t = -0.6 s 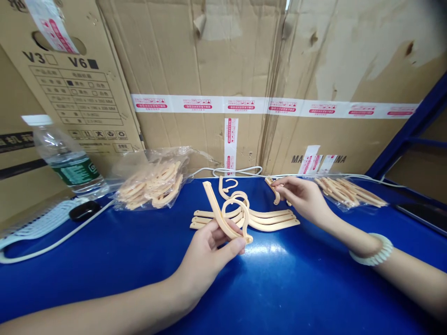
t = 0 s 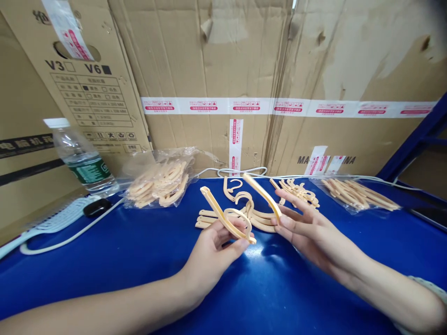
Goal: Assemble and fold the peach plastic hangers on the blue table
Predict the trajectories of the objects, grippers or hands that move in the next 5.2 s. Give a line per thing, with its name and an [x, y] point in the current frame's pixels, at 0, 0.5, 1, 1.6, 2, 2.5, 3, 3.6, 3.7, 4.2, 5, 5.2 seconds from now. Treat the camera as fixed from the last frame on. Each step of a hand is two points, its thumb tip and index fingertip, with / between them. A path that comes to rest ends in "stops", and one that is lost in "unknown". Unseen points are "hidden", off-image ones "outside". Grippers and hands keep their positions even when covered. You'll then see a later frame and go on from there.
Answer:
peach hanger arm with hook: [229, 224] [229, 224] [230, 227] [231, 228] [229, 227] [225, 214] [229, 241] [232, 243] [232, 241] [232, 233] stops
peach hanger arm: [265, 196] [272, 213] [275, 214] [281, 220] [282, 220] [291, 216] [285, 231] [280, 238] [277, 235] [273, 233] stops
left hand: [253, 238]/[246, 230] [254, 244]/[249, 229] [254, 247]/[249, 229] [255, 249]/[247, 240] [254, 242]/[244, 237] [217, 201]/[212, 205] [219, 214]/[218, 216] [223, 222]/[226, 223] [234, 239]/[236, 231] [230, 234]/[236, 228] stops
right hand: [278, 216]/[276, 191] [262, 243]/[260, 232] [262, 242]/[257, 230] [261, 252]/[262, 242] [260, 248]/[261, 237] [291, 225]/[290, 217] [288, 238]/[285, 229] [285, 238]/[288, 235] [284, 236]/[289, 231] [283, 230]/[275, 211] [297, 227]/[294, 219] [300, 225]/[305, 225]

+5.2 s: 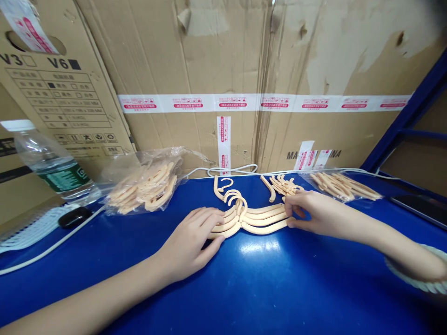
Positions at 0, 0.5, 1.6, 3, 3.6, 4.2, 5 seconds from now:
peach hanger arm with hook: [223, 234] [220, 236] [213, 239] stops
peach hanger arm: [216, 189] [216, 189] [216, 189] [196, 172] [222, 214] [209, 224] [208, 250]
peach hanger hook: [228, 181] [228, 181] [228, 181] [246, 174] [248, 214] [269, 216] [255, 217]
left hand: [220, 236]/[228, 227] [207, 209]/[210, 212] [203, 207]/[207, 210] [205, 189]/[208, 184] [234, 234]/[221, 203] [236, 241]/[227, 236] [241, 252]/[236, 252]
right hand: [290, 222]/[294, 221] [291, 224]/[299, 225] [287, 209]/[301, 215] [252, 162]/[251, 170] [262, 214]/[253, 213] [252, 236]/[253, 230] [248, 243]/[248, 241]

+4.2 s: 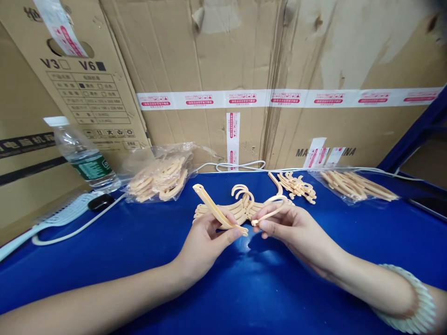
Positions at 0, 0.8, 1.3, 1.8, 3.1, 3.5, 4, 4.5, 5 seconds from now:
peach hanger arm: [218, 212] [216, 235] [219, 237] [217, 222] [219, 219] stops
peach hanger hook: [275, 207] [261, 206] [265, 208] [268, 216] [245, 203] [244, 205] [242, 211] [241, 216] [239, 222]
peach hanger arm: [278, 185] [278, 185] [278, 185] [278, 185] [282, 176] [254, 188] [272, 193] [271, 205] [267, 212]
left hand: [243, 229]/[234, 225] [246, 239]/[242, 239] [251, 245]/[244, 246] [248, 240]/[239, 238] [252, 235]/[235, 226] [251, 236]/[235, 228] [249, 236]/[237, 227] [249, 239]/[238, 230] [250, 242]/[244, 235]
right hand: [257, 224]/[259, 220] [254, 229]/[254, 230] [250, 232]/[257, 233] [251, 235]/[254, 238] [283, 174]/[277, 173] [268, 201]/[264, 200] [258, 222]/[258, 213] [254, 234]/[251, 227] [252, 239]/[252, 237]

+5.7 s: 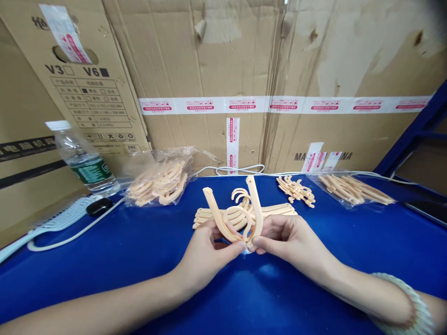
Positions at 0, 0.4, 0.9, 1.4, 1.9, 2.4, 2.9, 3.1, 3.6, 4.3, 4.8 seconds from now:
peach hanger arm with hook: [225, 229] [225, 229] [225, 229] [225, 229] [225, 229] [221, 229] [218, 217] [219, 201] [222, 195] stops
peach hanger arm: [277, 228] [277, 228] [277, 228] [277, 228] [277, 228] [268, 220] hidden hidden hidden [263, 193] [263, 193]
peach hanger arm: [219, 221] [208, 207] [222, 211] [223, 239] [223, 238] [219, 236] [217, 222] [219, 206] [220, 204] stops
peach hanger hook: [244, 216] [228, 191] [251, 188] [249, 206] [248, 202] [248, 203] [242, 192] [241, 182] [241, 178] stops
peach hanger arm: [258, 211] [275, 215] [279, 218] [277, 238] [274, 234] [267, 229] hidden hidden hidden [264, 200] [264, 200]
stack of peach hangers: [246, 208] [246, 208] [246, 208] [246, 208] [246, 208] [246, 209] [244, 201] [242, 191] [242, 185] stops
left hand: [247, 245]/[236, 234] [236, 222]/[223, 217] [211, 208]/[207, 203] [204, 233]/[202, 236] [201, 235]/[206, 235] [246, 271]/[245, 224] [243, 252]/[237, 209] [239, 226]/[234, 196] [238, 216]/[235, 189] [225, 236]/[232, 222] [225, 234]/[232, 220]
right hand: [249, 253]/[256, 240] [264, 228]/[268, 220] [296, 218]/[298, 218] [296, 242]/[300, 236] [293, 232]/[297, 228] [264, 230]/[259, 211] [252, 219]/[252, 197] [248, 204]/[250, 187] [249, 199]/[251, 183] [273, 232]/[261, 229] [272, 232]/[261, 227]

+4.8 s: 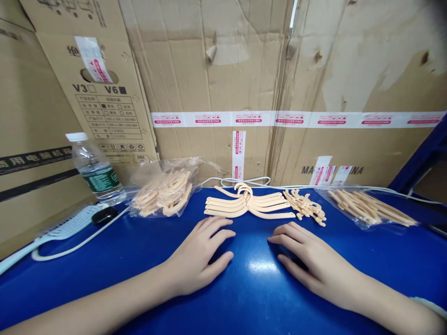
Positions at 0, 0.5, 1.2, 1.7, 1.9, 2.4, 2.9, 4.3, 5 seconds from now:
peach hanger arm: [226, 215] [226, 215] [226, 215] [226, 215] [226, 215] [227, 225] [223, 224] [225, 227] [221, 236]
peach hanger hook: [247, 191] [247, 191] [247, 191] [247, 191] [247, 191] [242, 197] [255, 201] [255, 208] [243, 203]
peach hanger arm: [271, 216] [271, 216] [271, 216] [271, 216] [271, 216] [267, 217] [269, 227] [273, 229] [273, 231]
small peach hanger clip: hidden hidden hidden hidden hidden [311, 196] [307, 201] hidden [314, 214]
left hand: [230, 252]/[238, 237] [229, 251]/[236, 232] [229, 251]/[237, 225] [222, 230]/[227, 213] [221, 225]/[224, 212] [219, 225]/[224, 229] [214, 225]/[218, 225] [216, 226]/[226, 225] [207, 235]/[215, 239]
right hand: [281, 253]/[269, 246] [281, 253]/[268, 247] [282, 253]/[269, 248] [305, 207]/[297, 209] [309, 201]/[303, 198] [312, 192]/[305, 191] [311, 203]/[306, 204] unknown

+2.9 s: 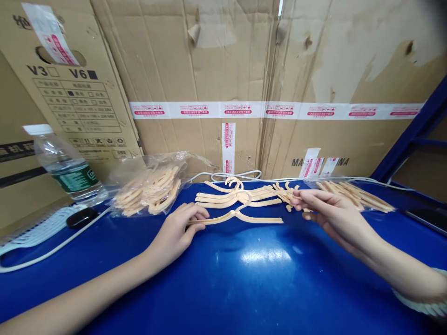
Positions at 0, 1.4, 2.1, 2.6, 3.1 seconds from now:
peach hanger arm: [212, 221] [214, 223] [210, 233] [208, 239] [207, 236]
peach hanger hook: [245, 195] [245, 202] [233, 198] [229, 214] [231, 212]
peach hanger arm: [259, 221] [263, 223] [263, 224] [262, 240] [263, 236]
small peach hanger clip: [296, 194] hidden [302, 206] [298, 236] [299, 231]
left hand: [203, 222]/[208, 222] [204, 223]/[215, 222] [195, 233]/[203, 237] [193, 236]/[196, 244] [199, 235]/[197, 237]

